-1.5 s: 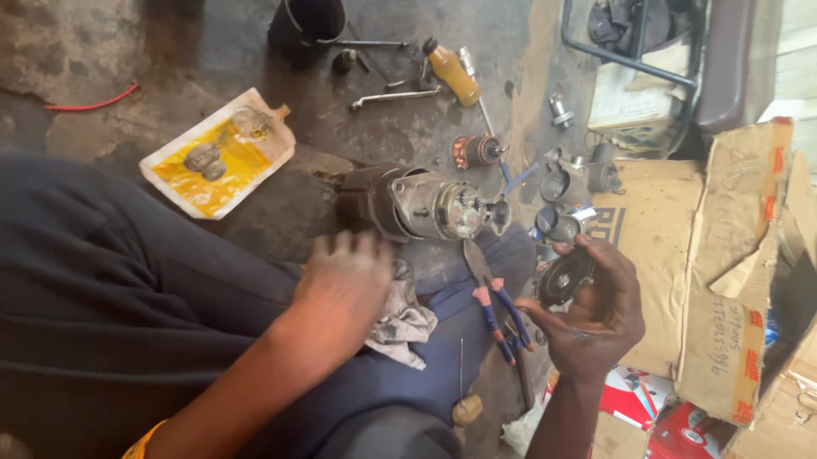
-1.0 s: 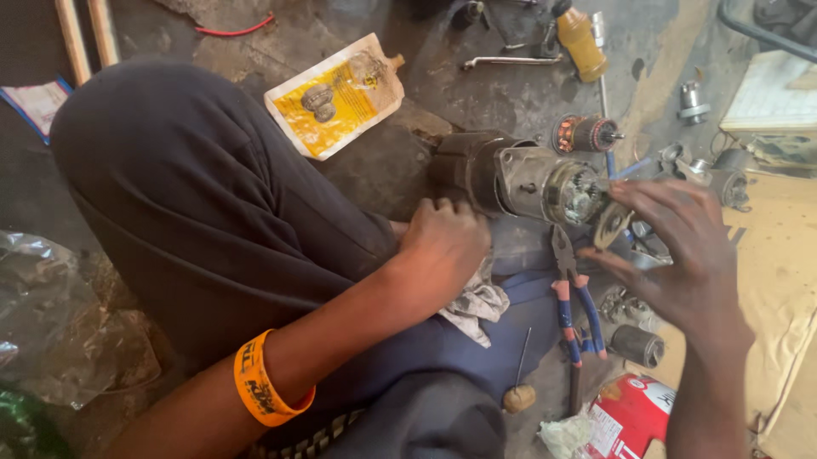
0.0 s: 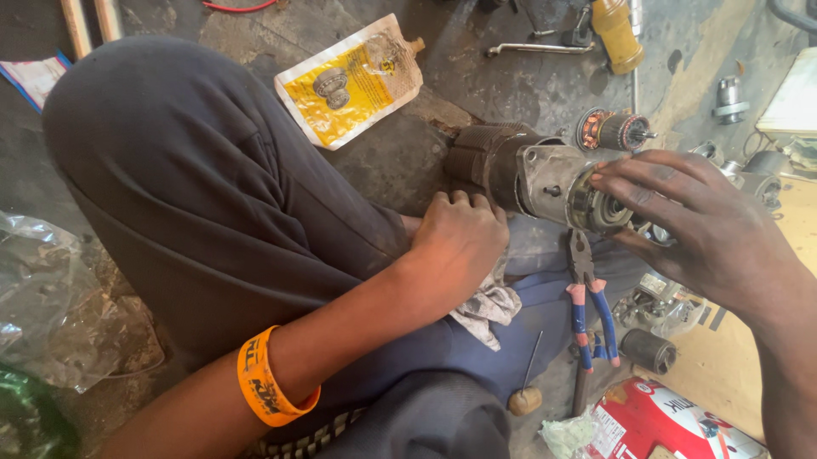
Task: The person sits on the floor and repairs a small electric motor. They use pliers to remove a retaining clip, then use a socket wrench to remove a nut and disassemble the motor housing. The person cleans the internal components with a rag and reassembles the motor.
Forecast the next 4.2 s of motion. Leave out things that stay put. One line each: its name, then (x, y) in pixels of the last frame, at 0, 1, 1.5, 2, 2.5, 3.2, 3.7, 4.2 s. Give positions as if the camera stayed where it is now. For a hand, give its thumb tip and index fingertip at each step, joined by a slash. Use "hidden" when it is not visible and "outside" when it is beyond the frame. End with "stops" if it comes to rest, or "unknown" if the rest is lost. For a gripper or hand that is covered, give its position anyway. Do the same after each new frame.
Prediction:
round black cover plate: (606, 205) (613, 201) (598, 201) (592, 202) (577, 199) (606, 197) stops
silver starter motor gear housing: (546, 182) (546, 182) (546, 182) (561, 197) (550, 191) (561, 201) (538, 182) (538, 182)
left hand: (482, 234)/(480, 214) (481, 242)/(477, 221) (492, 252)/(486, 232) (570, 243)/(576, 150) (581, 245)/(591, 166) (573, 272)/(591, 163) (563, 180)/(563, 99) (650, 163)/(708, 67)
right hand: (618, 241)/(602, 178) (615, 268)/(656, 130) (622, 118)/(577, 111) (606, 129)/(574, 122) (585, 130)/(569, 95) (797, 116)/(673, 100) (637, 339)/(621, 308) (608, 357)/(579, 321)

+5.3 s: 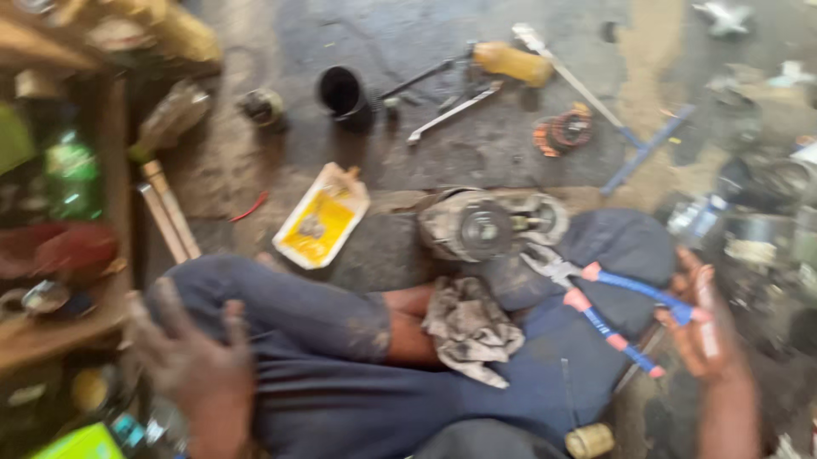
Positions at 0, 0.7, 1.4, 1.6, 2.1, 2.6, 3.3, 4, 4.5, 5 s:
pliers with blue and pink handles: (597, 296) (631, 272) (638, 367) (632, 384) (632, 384) (632, 384) (632, 384) hidden hidden hidden
black cylindrical motor casing: (345, 98) (345, 98) (330, 141) (317, 267) (447, 375) outside (498, 435) (507, 441) (521, 433) (530, 436)
thin steel T socket wrench: (638, 361) (638, 361) (638, 361) (638, 361) (638, 361) (688, 335) (664, 387) outside (738, 84) (728, 209)
left hand: (235, 299)/(153, 280) (375, 291)/(335, 257) (314, 135)/(307, 129) (255, 275)/(312, 251) (459, 432)/(442, 332) outside/(492, 426) (517, 450)/(495, 374) outside/(490, 381) outside/(503, 376) (506, 421)/(512, 379)
right hand: (710, 281)/(684, 265) (638, 298)/(644, 266) (640, 347)/(658, 325) (634, 324)/(639, 295) (596, 123)/(614, 89) (706, 334)/(701, 316) (678, 329)/(683, 311) outside (815, 50)/outside (732, 303)/(726, 261)

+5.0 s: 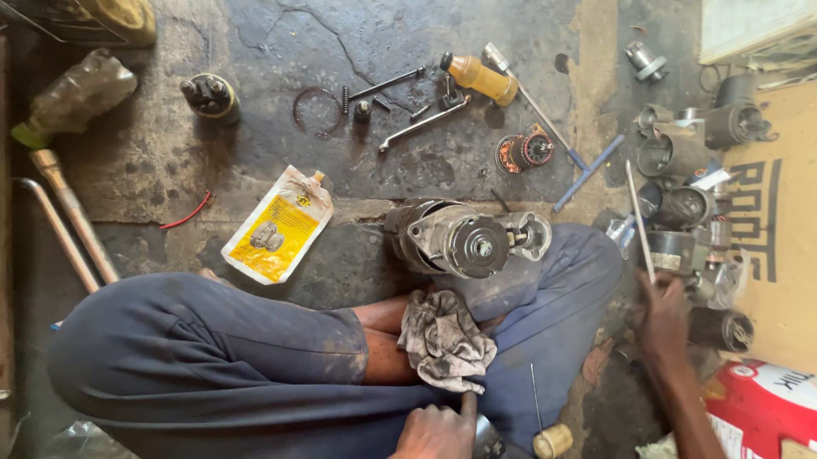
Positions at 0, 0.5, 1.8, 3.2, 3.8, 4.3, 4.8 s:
black cylindrical motor casing: (485, 440) (475, 437) (514, 444) (527, 450) (516, 438) (501, 435) (473, 426)
T socket wrench with blue handle: (540, 115) (540, 115) (722, 127) (685, 116) (669, 122) (707, 160) (680, 281)
thin steel T socket wrench: (641, 227) (616, 240) (621, 234) stops
left hand: (461, 428)/(464, 386) (456, 425)/(460, 390) (492, 428)/(485, 399) (516, 456)/(495, 397) outside/(492, 389) outside/(479, 389) (507, 441)/(502, 380)
right hand: (640, 306)/(637, 271) (602, 318)/(608, 281) (763, 157)/(745, 139) (749, 116)/(721, 109) (750, 114)/(708, 117) (760, 208)/(734, 188) (702, 332)/(690, 312)

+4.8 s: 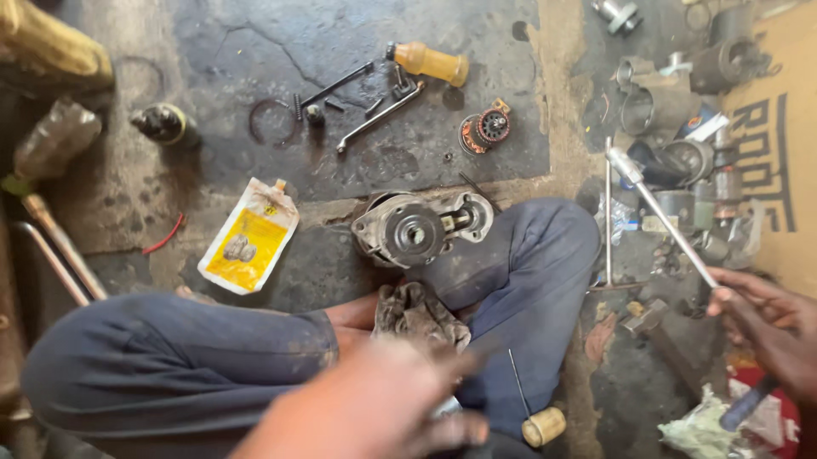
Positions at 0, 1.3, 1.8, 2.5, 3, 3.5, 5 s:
black cylindrical motor casing: (447, 414) (415, 405) stops
copper-wound armature with end cap: (485, 129) (478, 147) (480, 133) (521, 5) (415, 48) (437, 118) outside
T socket wrench with blue handle: (683, 242) (587, 319) (565, 334) (595, 257) (544, 256) (513, 267) (496, 156)
left hand: (465, 428)/(463, 366) (518, 134)/(486, 120) (476, 148)/(469, 132) outside outside (480, 84)/(431, 3) (658, 62)/outside
right hand: (717, 296)/(704, 275) (589, 347)/(585, 346) (561, 373)/(559, 371) (612, 325)/(613, 290) (562, 322)/(558, 278) (539, 324)/(506, 303) (507, 118)/(502, 111)

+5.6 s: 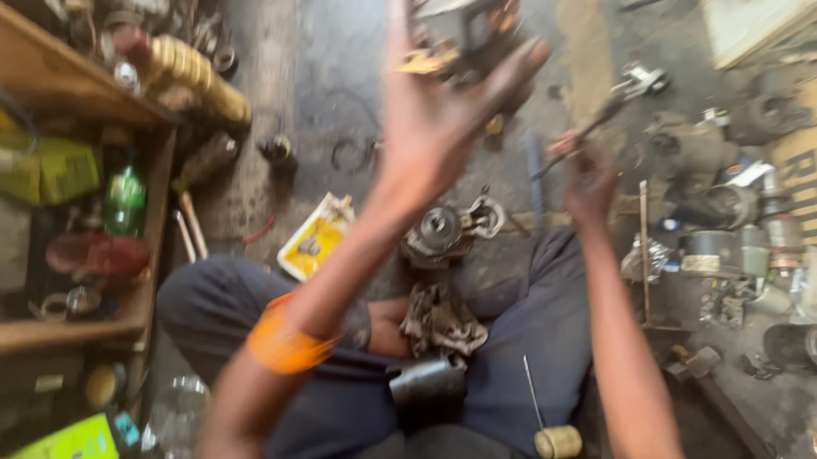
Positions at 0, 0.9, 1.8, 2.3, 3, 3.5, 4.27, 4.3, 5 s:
black cylindrical motor casing: (428, 386) (428, 386) (424, 326) (397, 301) (342, 308) (345, 317) (350, 320) (354, 321) (446, 378)
copper-wound armature with end cap: (470, 36) (384, 241) (370, 255) stops
T socket wrench with blue handle: (574, 138) (541, 180) stops
thin steel T socket wrench: (645, 255) (645, 255) (645, 255) (665, 251) (538, 376) (559, 374) (585, 386) (584, 382) (583, 379)
left hand: (534, 73)/(473, 6) (383, 254)/(369, 214) (438, 354)/(404, 312) (427, 317)/(394, 273) (343, 270)/(375, 234) (420, 338)/(376, 239) (348, 293)/(411, 263) (350, 293)/(412, 265) (437, 368)/(451, 346)
right hand: (568, 144)/(561, 141) (535, 184)/(534, 171) (717, 231)/(716, 223) (685, 315)/(686, 295) (592, 433)/(579, 405) (601, 422)/(594, 397) (621, 456)/(592, 420) (621, 454)/(593, 419) (647, 443)/(640, 419)

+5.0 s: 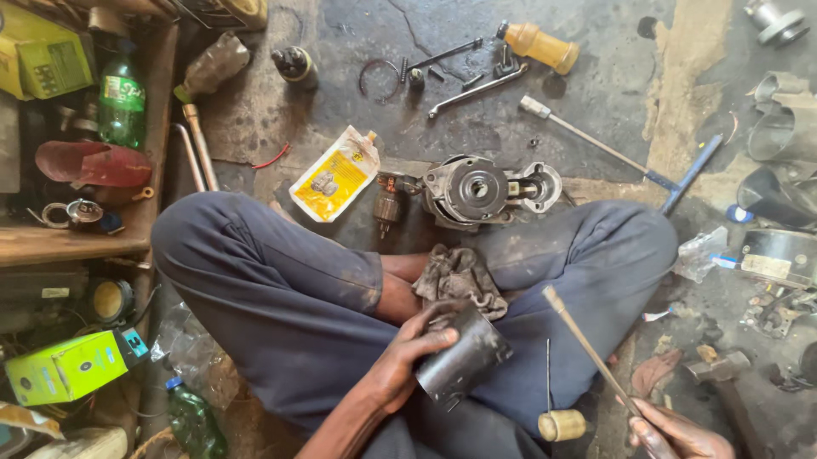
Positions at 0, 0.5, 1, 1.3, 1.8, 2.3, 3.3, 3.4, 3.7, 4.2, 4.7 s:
silver starter motor gear housing: (480, 193) (480, 193) (480, 193) (480, 193) (480, 193) (480, 193) (489, 195) (489, 195) (492, 195) (500, 180) (499, 173)
black cylindrical motor casing: (460, 357) (490, 365) (486, 304) (500, 322) (513, 364) (800, 348) (687, 218) (702, 184) (685, 105) (677, 124) (658, 110)
copper-wound armature with end cap: (388, 204) (388, 204) (388, 204) (388, 204) (388, 204) (388, 204) (388, 204) (388, 204) (388, 204) (388, 204) (412, 183)
thin steel T socket wrench: (594, 357) (570, 419) (548, 379) (531, 364) (555, 366) (578, 351) (651, 303) (650, 285) (618, 164) (609, 178) (723, 98)
left hand: (449, 337)/(466, 312) (492, 359)/(470, 298) (484, 298)/(478, 266) (501, 306)/(492, 270) (537, 408)/(532, 341) (782, 446)/(783, 396) unknown
right hand: (642, 423)/(641, 399) (599, 440)/(589, 414) (583, 421)/(562, 395) (558, 419)/(532, 397) (554, 417)/(547, 382) (771, 426)/(771, 319) (704, 212)/(725, 158) (705, 191)/(728, 140) (674, 92)/(736, 71) (664, 114)/(745, 94) (626, 103)/(719, 76)

